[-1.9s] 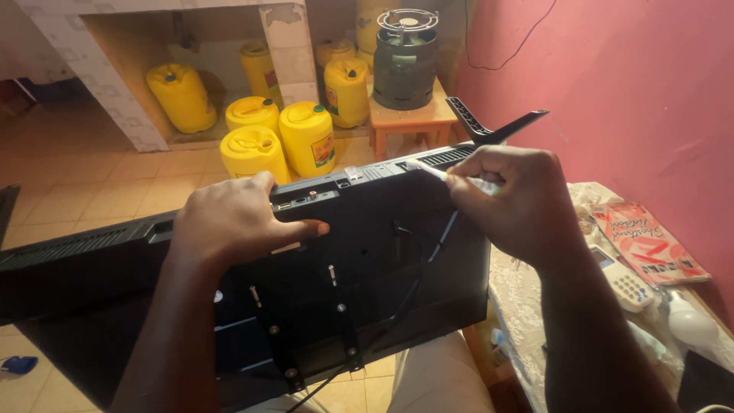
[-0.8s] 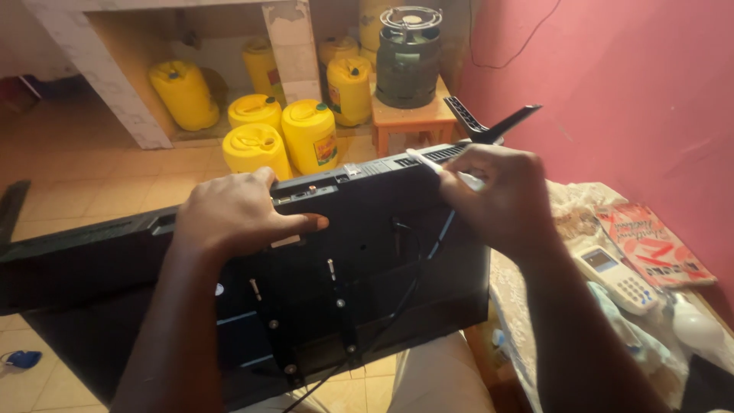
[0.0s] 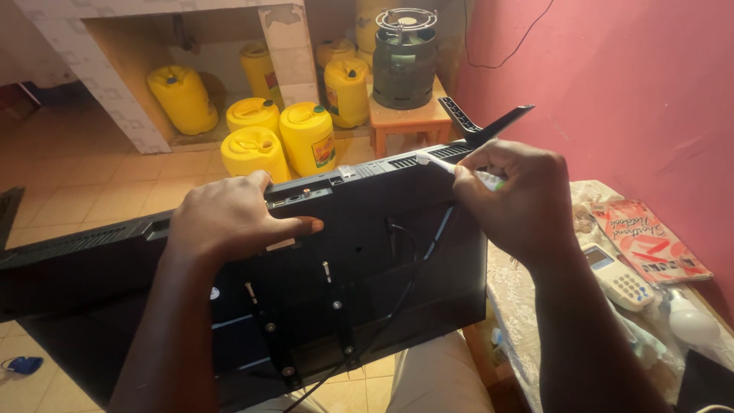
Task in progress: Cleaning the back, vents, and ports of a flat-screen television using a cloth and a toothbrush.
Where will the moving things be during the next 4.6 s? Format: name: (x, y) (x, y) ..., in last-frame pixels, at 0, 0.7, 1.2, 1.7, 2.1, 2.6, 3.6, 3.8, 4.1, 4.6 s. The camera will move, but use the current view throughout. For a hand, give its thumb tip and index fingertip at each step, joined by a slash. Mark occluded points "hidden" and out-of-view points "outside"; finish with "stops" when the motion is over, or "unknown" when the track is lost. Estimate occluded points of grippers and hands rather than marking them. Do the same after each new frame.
white and green toothbrush: (462, 173) (465, 171) (463, 172) (458, 174) (464, 169) (471, 160) (488, 152) (498, 160) (442, 187) (504, 161)
left hand: (320, 231)/(259, 205) (321, 232)/(261, 203) (321, 232)/(264, 199) (321, 231)/(263, 202) (320, 232)/(261, 205) (320, 229)/(261, 203) (323, 231)/(259, 202) (323, 232)/(263, 193) stops
right hand: (462, 171)/(466, 164) (467, 173)/(470, 168) (462, 175)/(464, 170) (457, 178)/(459, 170) (468, 172)/(470, 167) (480, 158)/(483, 151) (495, 151)/(499, 144) (499, 159)/(501, 150) (440, 194)/(441, 188) (501, 163)/(509, 152)

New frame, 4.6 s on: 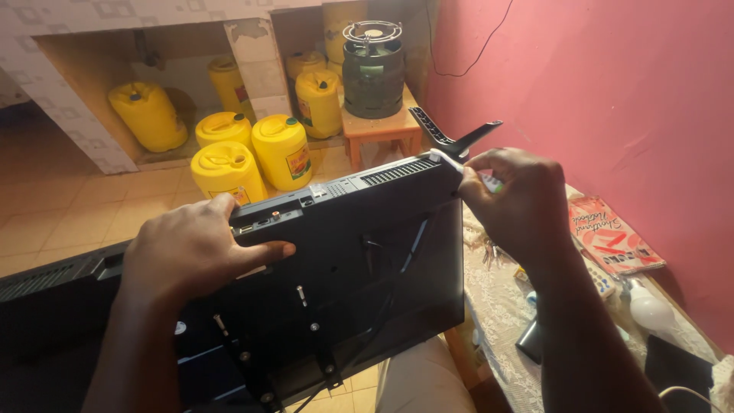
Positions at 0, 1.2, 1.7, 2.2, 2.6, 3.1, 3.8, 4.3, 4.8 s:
white and green toothbrush: (466, 171) (409, 197) (452, 174) (398, 200) (465, 170) (462, 172) (443, 174) (439, 174) (430, 177)
right hand: (462, 173)/(470, 162) (403, 202)/(409, 199) (451, 173)/(456, 165) (390, 205)/(395, 201) (469, 159)/(470, 162) (466, 164)/(468, 167) (445, 170)/(453, 173) (444, 169)/(449, 168) (433, 176)/(437, 175)

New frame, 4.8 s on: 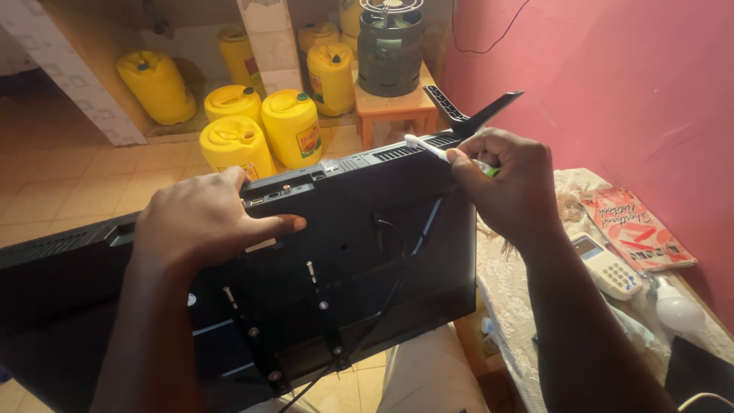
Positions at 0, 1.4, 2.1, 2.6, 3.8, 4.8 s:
white and green toothbrush: (452, 157) (485, 154) (471, 153) (475, 151) (494, 146) (500, 154)
left hand: (301, 229)/(241, 196) (306, 231)/(241, 192) (304, 234)/(241, 199) (305, 234)/(241, 192) (304, 233)/(241, 189) (303, 236)/(245, 179)
right hand: (455, 156)/(460, 156) (482, 151)/(493, 147) (473, 147)/(482, 147) (474, 146)/(489, 148) (497, 133)/(501, 137) (502, 151)/(510, 151)

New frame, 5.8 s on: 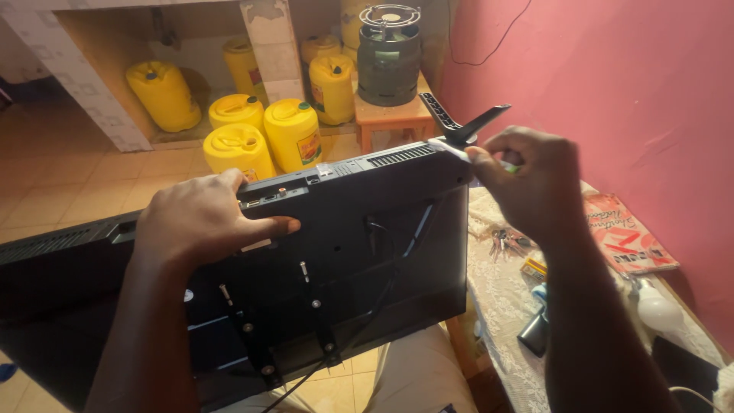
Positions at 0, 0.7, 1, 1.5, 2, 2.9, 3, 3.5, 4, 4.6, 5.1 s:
white and green toothbrush: (475, 158) (477, 158) (467, 153) (464, 154) (490, 144) (466, 153) (479, 155) (483, 155) (478, 153) (466, 157) (459, 158)
left hand: (295, 232)/(239, 187) (297, 233)/(240, 190) (297, 231)/(239, 194) (296, 228)/(238, 190) (296, 227)/(240, 190) (293, 231)/(239, 194) (294, 230)/(239, 191) (295, 230)/(236, 202) (295, 229)/(238, 199) stops
right hand: (473, 153)/(485, 152) (477, 152)/(488, 150) (468, 149)/(481, 147) (465, 149)/(476, 147) (495, 131)/(505, 136) (464, 150)/(476, 148) (476, 150)/(488, 149) (481, 150)/(493, 148) (480, 146)/(488, 146) (466, 150)/(478, 154) (459, 152)/(469, 156)

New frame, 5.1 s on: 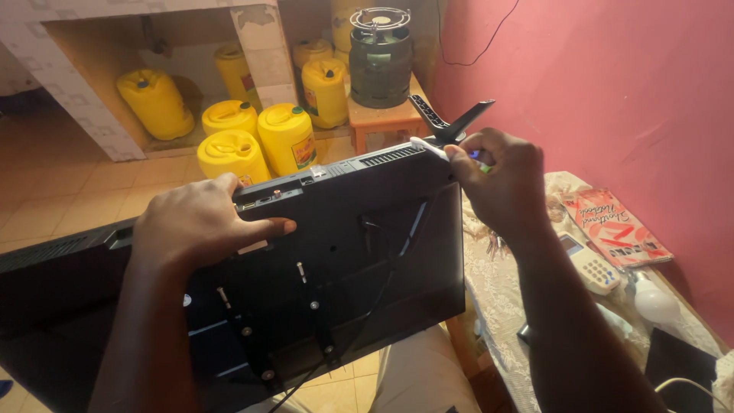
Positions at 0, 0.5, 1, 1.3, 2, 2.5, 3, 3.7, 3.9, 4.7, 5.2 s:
white and green toothbrush: (452, 156) (451, 156) (459, 161) (448, 162) (357, 198) (360, 191) (352, 178) (368, 153) (360, 149) (343, 187) (336, 182)
right hand: (452, 150)/(462, 154) (450, 150)/(458, 151) (460, 149)/(469, 152) (448, 154)/(457, 155) (353, 199)/(364, 201) (361, 191)/(368, 188) (351, 188)/(362, 171) (374, 140)/(386, 124) (360, 158)/(374, 127) (345, 179)/(330, 178) (346, 177)/(323, 179)

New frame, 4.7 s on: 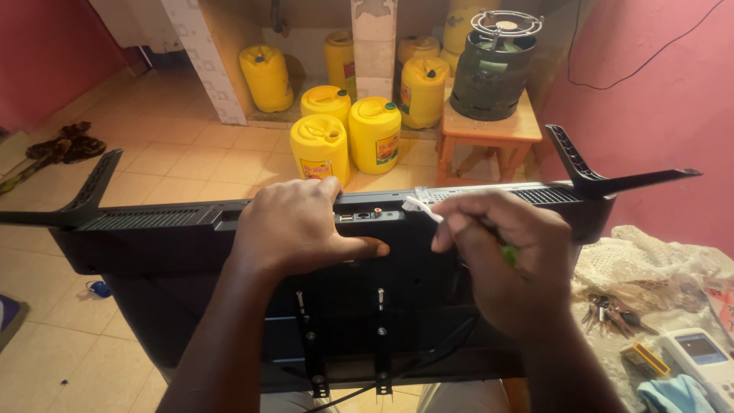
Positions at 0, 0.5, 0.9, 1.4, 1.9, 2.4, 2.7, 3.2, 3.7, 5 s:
white and green toothbrush: (454, 227) (447, 220) (452, 221) (446, 225) (467, 207) (462, 212) (461, 214) (465, 211) (460, 210) (466, 226)
right hand: (458, 218)/(440, 213) (461, 216)/(433, 213) (474, 207)/(445, 206) (460, 215)/(435, 214) (486, 212)/(465, 205) (466, 199)/(457, 193) (464, 202)/(454, 198) (472, 188)/(465, 188) (472, 185)/(462, 186) (502, 197)/(488, 194)

